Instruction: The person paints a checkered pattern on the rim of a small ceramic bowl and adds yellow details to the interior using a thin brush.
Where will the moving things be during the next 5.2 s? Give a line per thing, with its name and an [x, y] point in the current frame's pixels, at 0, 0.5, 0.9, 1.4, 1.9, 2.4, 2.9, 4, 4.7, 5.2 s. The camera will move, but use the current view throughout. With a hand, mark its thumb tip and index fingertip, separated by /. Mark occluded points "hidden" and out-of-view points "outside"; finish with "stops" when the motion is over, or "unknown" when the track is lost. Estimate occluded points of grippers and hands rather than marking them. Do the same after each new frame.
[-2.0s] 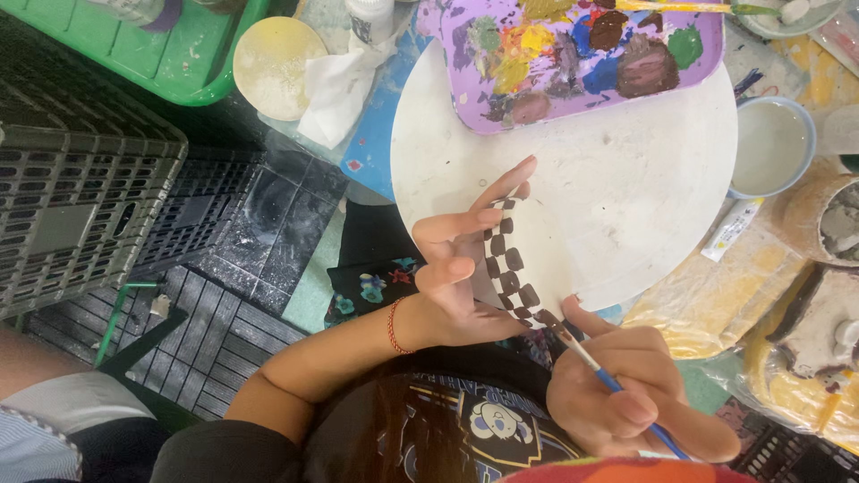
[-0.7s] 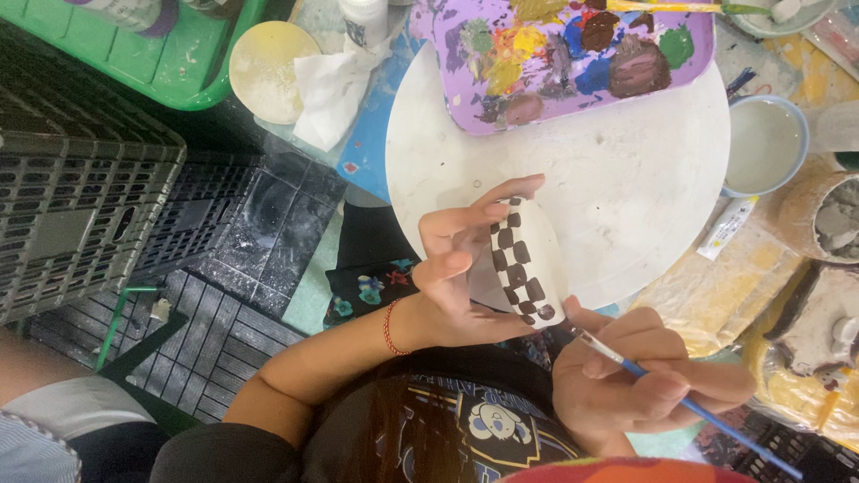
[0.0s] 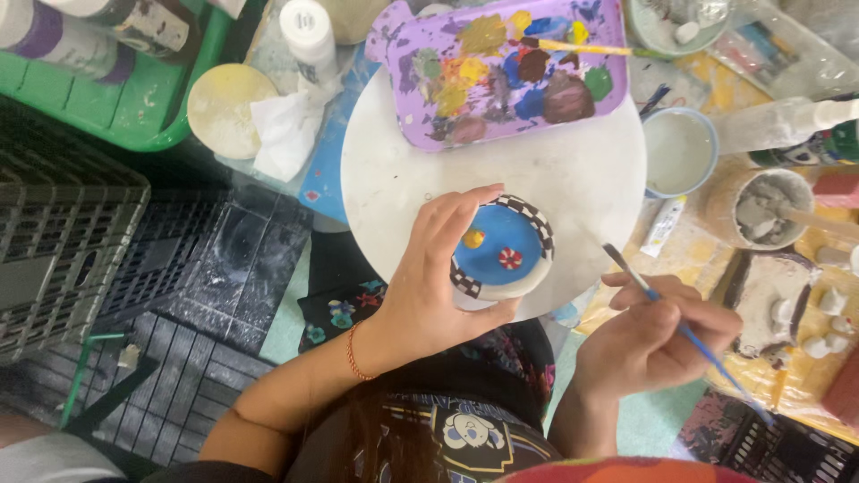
small checkered ceramic bowl with blue interior: [499, 247] [495, 236] [485, 229] [487, 230] [487, 231] [480, 241] [482, 236] [489, 243] stops
thin blue-handled paintbrush: [686, 331] [678, 198] [649, 139] [628, 141] [669, 270] [595, 338] [605, 350] [562, 342] stops
left hand: [516, 295]/[476, 199] [509, 287]/[466, 191] [511, 277]/[461, 172] [502, 283]/[457, 179] [506, 283]/[446, 186] [506, 278]/[477, 255] [510, 280]/[418, 233] [508, 278]/[444, 268] [507, 279]/[449, 273] [509, 272]/[452, 275]
right hand: [672, 310]/[673, 301] [634, 169]/[659, 167] [604, 108]/[612, 122] [587, 113]/[595, 122] [647, 242]/[652, 246] [565, 290]/[594, 299] [594, 317]/[616, 318] [549, 309]/[551, 318] [543, 302]/[542, 317] [543, 306]/[558, 315]

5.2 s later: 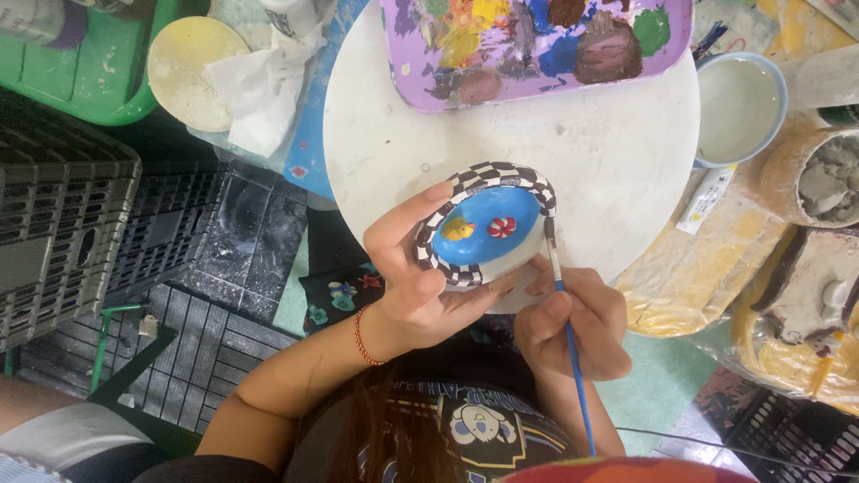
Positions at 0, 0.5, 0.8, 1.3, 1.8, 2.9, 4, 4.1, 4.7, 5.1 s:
thin blue-handled paintbrush: [570, 335] [572, 335] [571, 334] [579, 334] [625, 343] [586, 334] [587, 333] [588, 332] [591, 330] [656, 334]
left hand: [516, 254]/[433, 273] [515, 256]/[443, 274] [515, 255]/[440, 278] [508, 260]/[445, 280] [511, 249]/[447, 278] [512, 248]/[446, 278] [511, 247]/[451, 273] [509, 248]/[454, 274] [514, 247]/[453, 267] [512, 267]/[421, 219]
right hand: [554, 295]/[572, 302] [556, 292]/[576, 298] [556, 292]/[580, 299] [560, 293]/[598, 298] [608, 309]/[636, 301] [569, 296]/[604, 306] [571, 292]/[604, 301] [574, 296]/[606, 306] [576, 290]/[608, 300] [658, 298]/[655, 298]

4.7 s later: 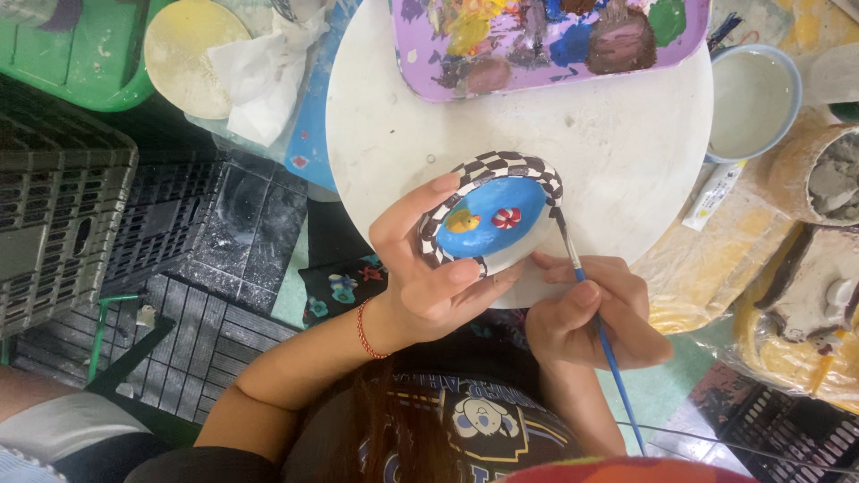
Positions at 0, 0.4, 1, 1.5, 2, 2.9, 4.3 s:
small checkered ceramic bowl with blue interior: [491, 216] [488, 219] [480, 226] [465, 238] stops
thin blue-handled paintbrush: [600, 329] [666, 334] [607, 389] [553, 386] [537, 390] stops
left hand: [523, 244]/[467, 265] [521, 264]/[434, 216] [502, 312]/[388, 157] [505, 320]/[369, 148] [499, 326]/[421, 174] stops
right hand: [586, 288]/[618, 298] [670, 297]/[665, 297] [626, 393]/[636, 366] [527, 375]/[554, 370] [512, 367]/[536, 379] [516, 366]/[552, 355] [512, 363]/[546, 354]

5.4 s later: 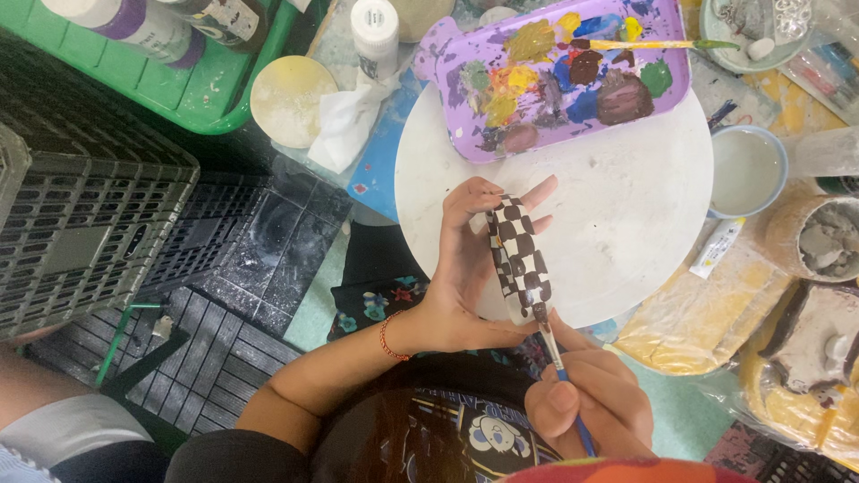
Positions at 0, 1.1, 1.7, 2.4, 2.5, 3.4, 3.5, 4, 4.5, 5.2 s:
small checkered ceramic bowl with blue interior: [518, 259] [501, 255] [504, 254] [510, 258] stops
thin blue-handled paintbrush: [569, 390] [596, 381] [562, 385] [560, 382] [560, 382] [563, 378] [563, 379] [564, 382] stops
left hand: [539, 332]/[494, 203] [536, 331]/[474, 203] [541, 328]/[475, 198] [548, 334]/[483, 197] stops
right hand: [535, 366]/[550, 384] [595, 386]/[630, 373] [529, 354]/[558, 351] [542, 371]/[559, 338] [544, 365]/[560, 339] [549, 358]/[559, 347] [550, 352]/[554, 346] [563, 375]/[568, 347] [576, 386]/[574, 351] [573, 395]/[572, 354]

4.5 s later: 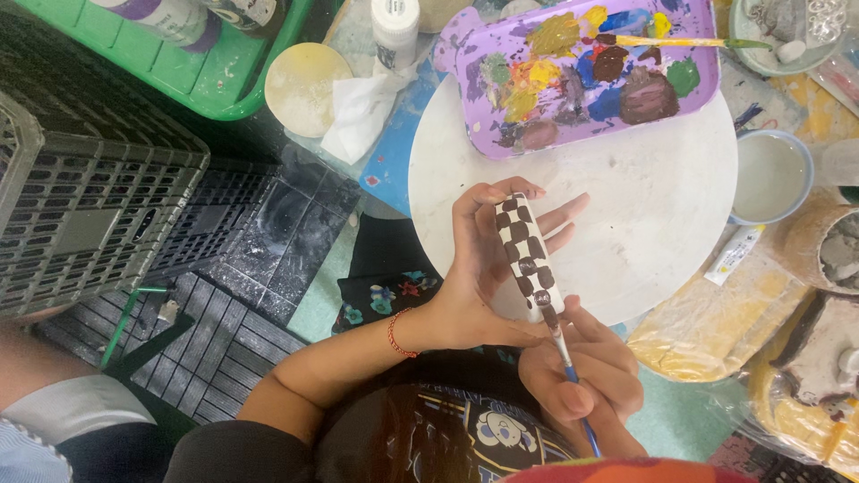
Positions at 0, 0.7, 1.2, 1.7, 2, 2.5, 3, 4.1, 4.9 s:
small checkered ceramic bowl with blue interior: [529, 255] [527, 255] [527, 255] [536, 252] [531, 226] [532, 218] [531, 214] [532, 214] [548, 226]
thin blue-handled paintbrush: [577, 389] [573, 387] [573, 387] [721, 338] [798, 213] [757, 140] [724, 147] [768, 169] [611, 344]
left hand: [557, 335]/[503, 194] [557, 331]/[503, 198] [555, 335]/[502, 200] [562, 320]/[512, 194] [543, 290]/[499, 147] [543, 279]/[498, 152] [540, 276]/[502, 153] [537, 273]/[507, 156] [547, 270]/[554, 231]
right hand: [586, 387]/[583, 352] [583, 396]/[581, 355] [586, 394]/[581, 355] [748, 325]/[724, 318] [772, 187]/[783, 190] [698, 92]/[710, 106] [673, 100]/[692, 117] [718, 125]/[732, 137] [580, 291]/[616, 298]

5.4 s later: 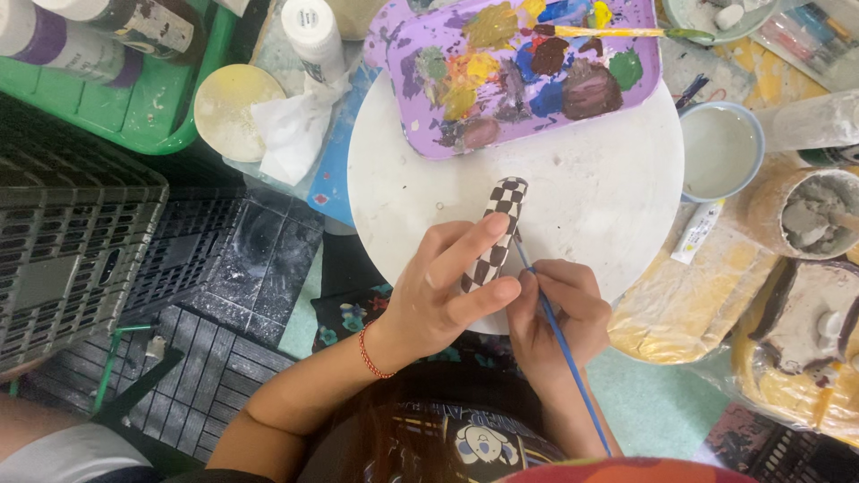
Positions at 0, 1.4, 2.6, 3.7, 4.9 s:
left hand: [493, 271]/[519, 282] [496, 275]/[529, 296] [497, 269]/[533, 298] [499, 268]/[533, 299] [502, 271]/[521, 296]
right hand: [519, 276]/[554, 280] [513, 275]/[536, 276] [512, 280]/[544, 282] [524, 274]/[561, 277] [533, 283]/[570, 285]

